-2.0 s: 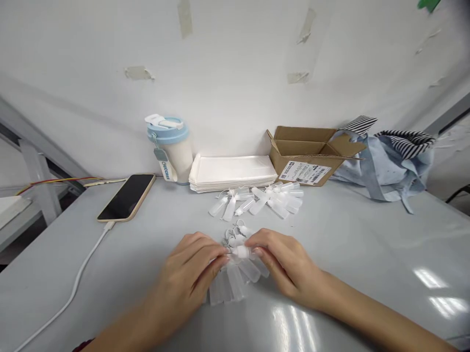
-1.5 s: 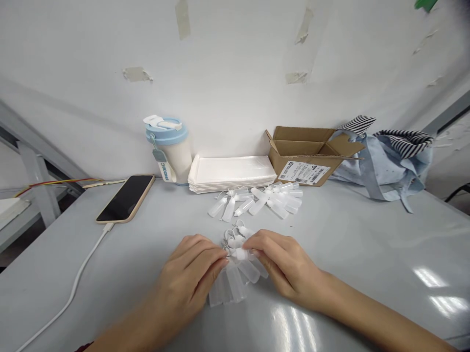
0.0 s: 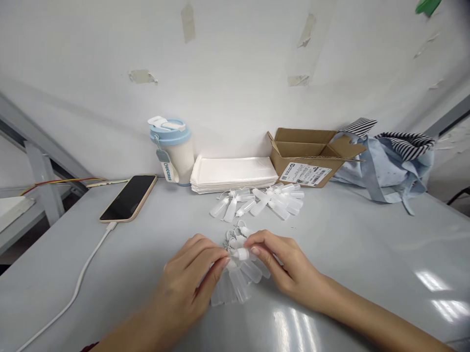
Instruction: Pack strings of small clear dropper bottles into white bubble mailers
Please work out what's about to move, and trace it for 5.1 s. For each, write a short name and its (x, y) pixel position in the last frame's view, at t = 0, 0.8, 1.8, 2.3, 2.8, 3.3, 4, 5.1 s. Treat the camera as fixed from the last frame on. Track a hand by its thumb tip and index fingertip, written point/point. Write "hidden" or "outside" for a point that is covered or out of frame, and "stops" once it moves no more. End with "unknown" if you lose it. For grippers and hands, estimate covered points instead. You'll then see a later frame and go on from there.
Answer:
small clear dropper bottle: (247, 254) (247, 251) (245, 262) (224, 243) (221, 290) stops
small clear dropper bottle: hidden hidden hidden hidden hidden hidden (273, 206) (250, 228)
left hand: (221, 258)/(231, 264) (225, 258)/(232, 257) (224, 266)/(230, 277) (194, 225)/(191, 243) (216, 250)/(210, 269) (213, 238)/(214, 248) (214, 238)/(214, 244) (215, 244)/(217, 253)
right hand: (256, 248)/(244, 252) (255, 246)/(245, 250) (254, 259)/(242, 259) (261, 235)/(257, 238) (265, 216)/(256, 208) (263, 216)/(258, 204) (271, 210)/(267, 207) (263, 233)/(254, 228)

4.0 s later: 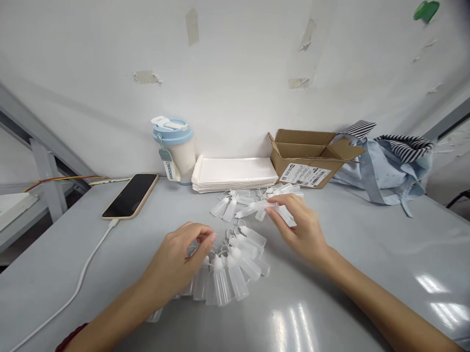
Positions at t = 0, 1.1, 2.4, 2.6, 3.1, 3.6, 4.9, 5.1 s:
small clear dropper bottle: (272, 205) (249, 226) (246, 235) (245, 236) (245, 241) (245, 235) (246, 245) (246, 242)
left hand: (214, 236)/(214, 242) (215, 241)/(216, 250) (217, 244)/(223, 253) (217, 246)/(224, 255) (212, 247)/(221, 255) (216, 246)/(224, 253) (218, 253)/(225, 265) (219, 252)/(223, 257)
right hand: (271, 209)/(267, 206) (263, 231)/(254, 227) (259, 237)/(251, 230) (258, 240)/(249, 232) (257, 248)/(246, 240) (261, 241)/(249, 239) (253, 250)/(242, 242) (254, 248)/(244, 237)

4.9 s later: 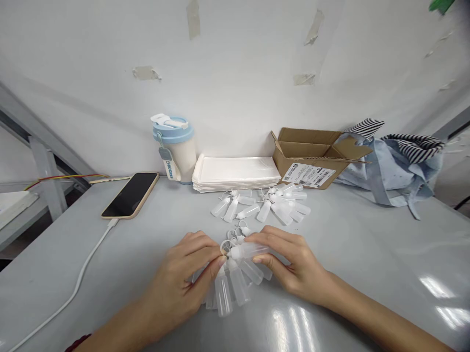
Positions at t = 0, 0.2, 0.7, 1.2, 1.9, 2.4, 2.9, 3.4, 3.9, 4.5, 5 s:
small clear dropper bottle: (248, 250) (249, 247) (250, 250) (248, 250) (257, 240) (261, 243) stops
small clear dropper bottle: hidden hidden hidden hidden hidden hidden (282, 208) (276, 200) (262, 227) (258, 233) (254, 239)
left hand: (219, 256)/(226, 268) (220, 255)/(224, 260) (219, 252)/(222, 263) (220, 252)/(223, 264) (215, 243)/(220, 249) (215, 243)/(219, 251) (214, 244)/(219, 252) (215, 243)/(219, 251) (215, 244)/(221, 234) (217, 244)/(221, 251) (220, 248)/(225, 255)
right hand: (256, 254)/(244, 245) (257, 251)/(246, 240) (256, 255)/(246, 244) (255, 257)/(246, 245) (260, 241)/(262, 247) (266, 223)/(264, 232) (279, 211)/(273, 204) (283, 205)/(275, 195) (279, 230)/(266, 222) (270, 229)/(261, 225) (266, 235)/(257, 232)

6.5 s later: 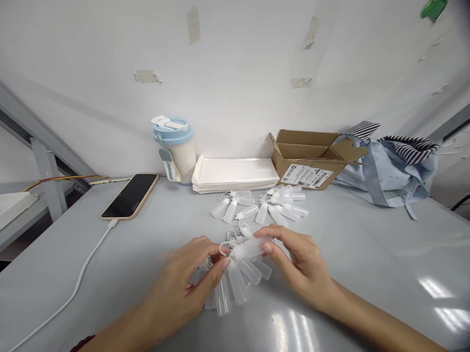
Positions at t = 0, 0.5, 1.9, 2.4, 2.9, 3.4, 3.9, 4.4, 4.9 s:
small clear dropper bottle: (250, 248) (248, 255) (249, 252) (258, 236) (258, 241) stops
left hand: (223, 260)/(227, 264) (223, 259)/(220, 283) (218, 254)/(224, 262) (217, 250)/(224, 244) (217, 251)/(226, 245) (217, 252)/(224, 245) (215, 252)/(224, 246) (216, 254)/(224, 247) (218, 251)/(225, 238)
right hand: (264, 244)/(254, 242) (258, 254)/(249, 250) (250, 258)/(245, 250) (255, 237)/(258, 240) (259, 242)/(259, 243) (272, 222)/(268, 227) (284, 221)/(257, 215) (284, 221)/(258, 215) (267, 220)/(261, 212)

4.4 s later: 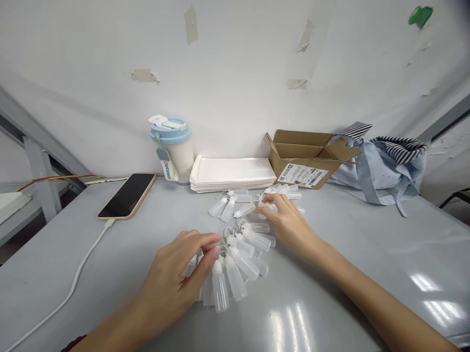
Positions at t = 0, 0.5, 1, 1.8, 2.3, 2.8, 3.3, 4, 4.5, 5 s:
small clear dropper bottle: (262, 211) (257, 216) (257, 222) (255, 225) (251, 234) (250, 238) (247, 244) (246, 245) (248, 238) (245, 245)
left hand: (214, 251)/(222, 245) (216, 248)/(222, 236) (217, 247)/(223, 246) (217, 250)/(222, 257) (220, 254)/(226, 262) (220, 255)/(226, 262) (221, 257)/(226, 268) (221, 257)/(224, 270) (219, 254)/(221, 260) (220, 254)/(224, 265)
right hand: (281, 219)/(255, 214) (264, 217)/(258, 210) (265, 221)/(258, 218) (264, 223)/(256, 222) (258, 235)/(251, 231) (258, 235)/(250, 238) (254, 242)/(248, 245) (253, 246)/(246, 246) (257, 240)/(249, 236) (253, 247)/(245, 244)

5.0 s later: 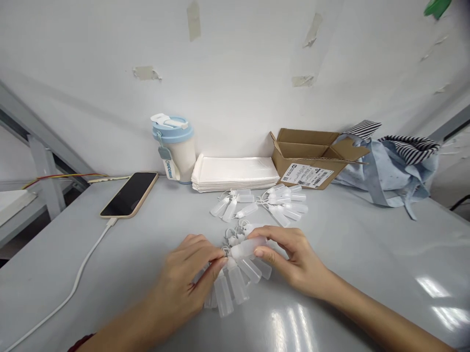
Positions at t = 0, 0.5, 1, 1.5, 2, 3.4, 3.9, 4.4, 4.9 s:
small clear dropper bottle: (248, 247) (252, 254) (257, 244) (256, 240) (258, 243) (258, 243) (258, 243) (258, 243) hidden
small clear dropper bottle: (248, 210) (248, 210) (248, 210) (248, 210) (247, 211) (265, 206) (262, 229) (260, 234) (256, 240)
left hand: (222, 256)/(226, 267) (219, 253)/(226, 255) (218, 250)/(225, 247) (218, 252)/(225, 249) (216, 254)/(225, 252) (214, 252)/(224, 252) (217, 246)/(221, 230) (216, 246)/(221, 253) (217, 252)/(227, 257)
right hand: (256, 249)/(248, 246) (253, 261)/(251, 257) (257, 247)/(257, 243) (259, 233)/(258, 236) (260, 227)/(247, 219) (273, 209)/(279, 214) (270, 230)/(274, 228) (267, 234)/(271, 231) (263, 241)/(267, 238)

